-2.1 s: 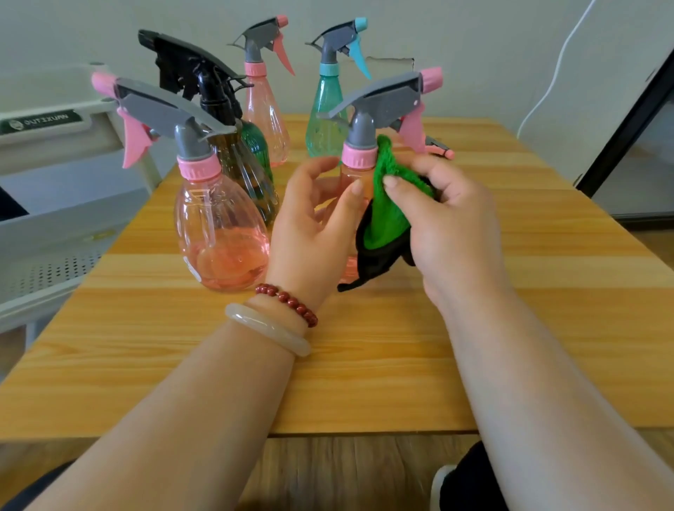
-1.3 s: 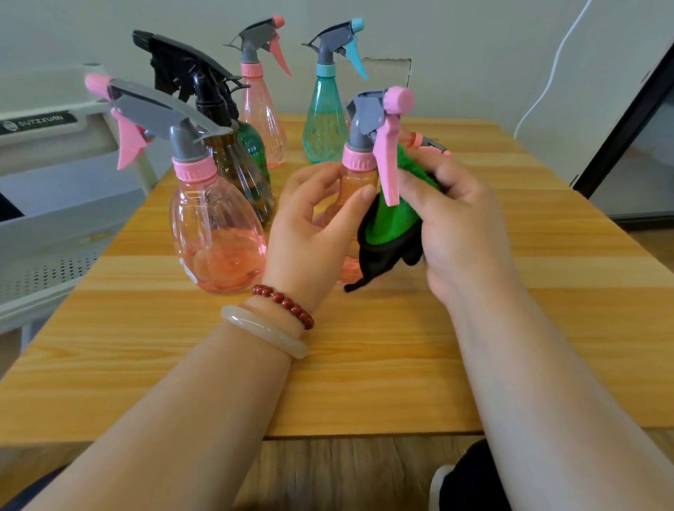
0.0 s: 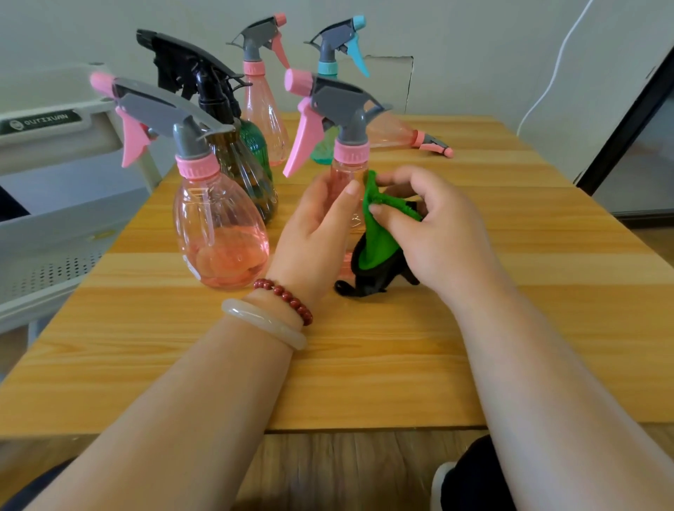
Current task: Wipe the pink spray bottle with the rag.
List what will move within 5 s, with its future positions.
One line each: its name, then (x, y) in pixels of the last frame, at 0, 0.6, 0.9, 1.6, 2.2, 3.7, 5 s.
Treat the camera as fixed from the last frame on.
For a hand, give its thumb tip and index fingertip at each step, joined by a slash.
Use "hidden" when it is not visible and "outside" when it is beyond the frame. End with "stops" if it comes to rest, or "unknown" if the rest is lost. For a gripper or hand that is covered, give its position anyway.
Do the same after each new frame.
green and black rag: (381, 240) (390, 256) (387, 249) (387, 241) (385, 271) (388, 256) (392, 269)
left hand: (353, 182)/(365, 169) (356, 183)/(365, 181) (367, 191)/(360, 176) (373, 203)/(348, 177) (362, 203)/(347, 185) (368, 208)/(349, 180) (383, 221)/(349, 184)
right hand: (372, 200)/(367, 178) (384, 214)/(377, 205) (384, 207)/(371, 193) (382, 199)/(381, 184) (381, 230)/(373, 216) (387, 218)/(372, 202) (386, 230)/(374, 217)

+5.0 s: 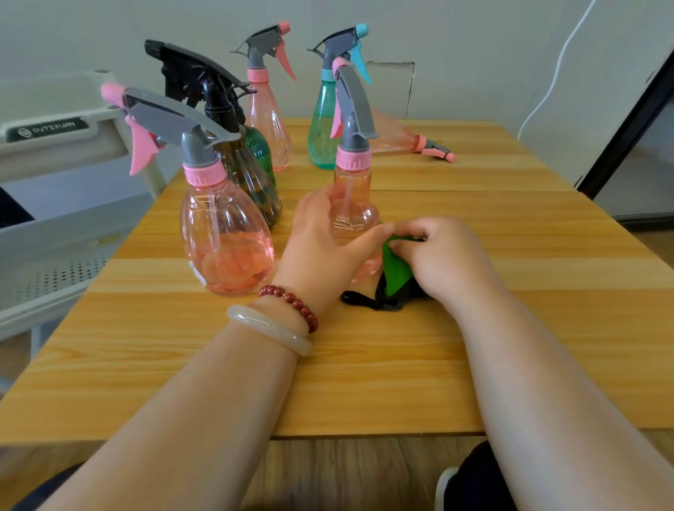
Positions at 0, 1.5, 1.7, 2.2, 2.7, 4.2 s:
green and black rag: (396, 274) (398, 243) (397, 276) (396, 273) (395, 243) (406, 277)
left hand: (388, 226)/(353, 190) (395, 232)/(364, 193) (389, 228)/(353, 187) (377, 227)/(360, 192) (380, 224)/(350, 187) (399, 236)/(366, 204)
right hand: (390, 235)/(377, 222) (396, 205)/(383, 183) (395, 235)/(379, 225) (393, 238)/(378, 227) (391, 212)/(382, 193) (395, 234)/(382, 230)

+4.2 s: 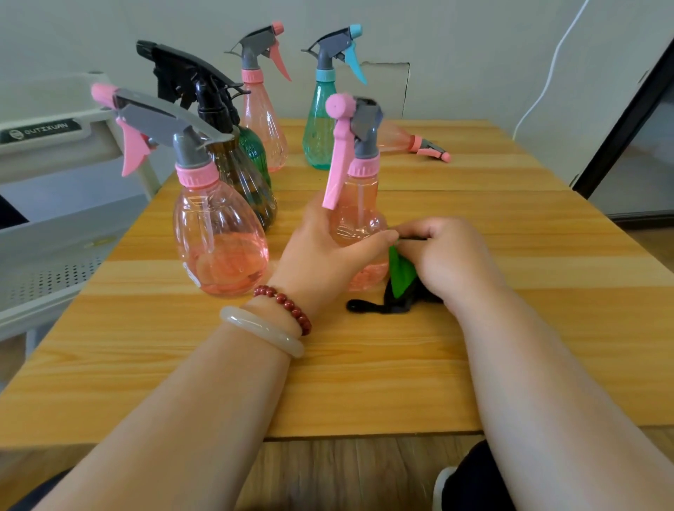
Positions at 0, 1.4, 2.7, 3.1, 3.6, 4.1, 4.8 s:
pink spray bottle with long neck: (357, 214) (353, 211) (338, 188) (336, 183) (338, 186) (344, 165) (351, 159)
green and black rag: (401, 277) (392, 262) (391, 231) (381, 221) (401, 217) (373, 206) (395, 211)
left hand: (393, 236)/(361, 204) (390, 238)/(354, 197) (373, 190)/(336, 186) (362, 180)/(351, 186) (351, 173)/(364, 195) (360, 190)/(350, 173) (349, 168)/(337, 133)
right hand: (390, 234)/(376, 230) (390, 220)/(373, 207) (382, 193)/(372, 176) (385, 195)/(366, 174) (363, 196)/(376, 175) (372, 205)/(364, 175) (388, 195)/(383, 163)

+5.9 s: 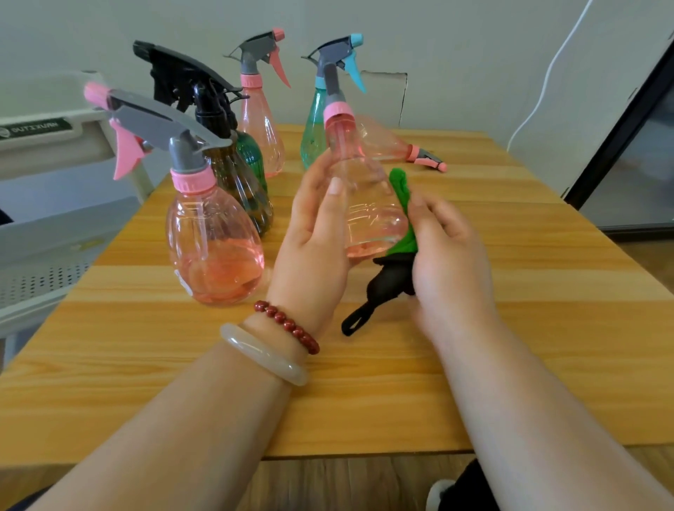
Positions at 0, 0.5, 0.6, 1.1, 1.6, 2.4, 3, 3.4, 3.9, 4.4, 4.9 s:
pink spray bottle with long neck: (355, 174) (347, 182) (356, 179) (359, 175) (355, 173) (349, 169) (350, 175) (349, 170) (352, 167) (350, 165) (334, 164)
green and black rag: (400, 242) (392, 218) (400, 221) (397, 254) (400, 247) (385, 247) (385, 233) (382, 238) (395, 235) (390, 229) (356, 201)
left hand: (346, 178)/(349, 150) (349, 179)/(352, 154) (352, 185)/(354, 156) (350, 189)/(355, 155) (345, 183)/(344, 146) (353, 180)/(335, 152) (353, 189)/(338, 157) (349, 180)/(335, 153) (358, 186)/(338, 148) (353, 185)/(339, 150) (341, 185)/(329, 149)
right hand: (409, 192)/(388, 190) (376, 204)/(366, 180) (396, 191)/(384, 179) (416, 200)/(390, 205) (410, 189)/(384, 190) (392, 197)/(375, 171) (382, 207)/(380, 175) (390, 202)/(378, 177) (393, 203)/(385, 171) (396, 203)/(382, 175) (363, 218)/(354, 181)

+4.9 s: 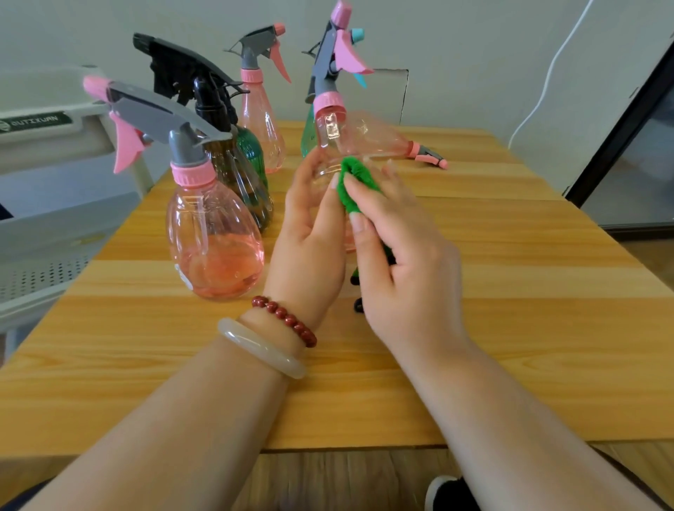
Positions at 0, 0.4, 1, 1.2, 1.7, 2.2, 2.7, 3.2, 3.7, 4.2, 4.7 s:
pink spray bottle with long neck: (334, 158) (332, 164) (335, 162) (344, 165) (347, 167) (350, 163) (359, 166) (369, 161) (351, 162) stops
green and black rag: (356, 195) (376, 211) (434, 242) (418, 234) (387, 215) (395, 218) (421, 210) (417, 235) (404, 212) (403, 216) (396, 215)
left hand: (341, 179)/(329, 144) (343, 172)/(322, 142) (337, 173)/(312, 140) (349, 180)/(326, 146) (355, 182)/(346, 154) (356, 181)/(337, 147) (361, 186)/(348, 146) (360, 182)/(353, 151) (378, 186)/(345, 154) (370, 181)/(342, 152) (357, 179)/(342, 172)
right hand: (362, 212)/(354, 176) (375, 204)/(367, 176) (438, 210)/(427, 215) (407, 185)/(424, 182) (368, 196)/(376, 161) (387, 202)/(385, 167) (411, 191)/(410, 160) (427, 187)/(410, 168) (393, 195)/(390, 161) (388, 201)/(375, 161) (378, 202)/(364, 167)

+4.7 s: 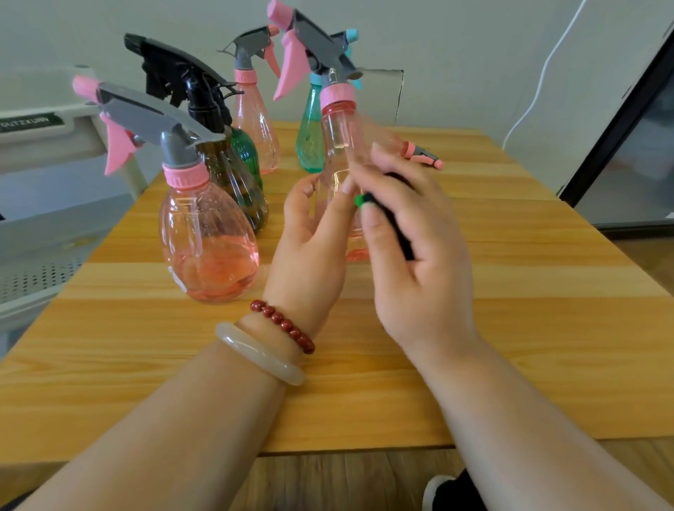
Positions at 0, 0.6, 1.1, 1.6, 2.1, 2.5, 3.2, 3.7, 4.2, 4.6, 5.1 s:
pink spray bottle with long neck: (343, 160) (366, 160) (360, 166) (361, 168) (361, 165) (342, 166) (354, 165) (351, 178) (352, 241) (351, 231) (345, 238)
green and black rag: (390, 216) (423, 213) (409, 234) (423, 210) (411, 242) (386, 219) (416, 211) (407, 215) (398, 217) (413, 227) (414, 255)
left hand: (351, 180)/(337, 173) (344, 169)/(328, 147) (375, 185)/(349, 155) (376, 189)/(347, 159) (362, 183)/(352, 175) (363, 180)/(346, 165) (363, 183)/(350, 169) (332, 187)/(323, 164) (358, 195)/(366, 170) (358, 216)/(377, 189) (372, 197)/(374, 214)
right hand: (372, 203)/(357, 168) (411, 190)/(403, 162) (419, 193)/(406, 166) (414, 190)/(405, 158) (408, 197)/(396, 182) (373, 203)/(368, 163) (412, 188)/(393, 159) (359, 199)/(382, 168) (369, 201)/(375, 165) (412, 212)/(409, 195) (411, 223)/(418, 213)

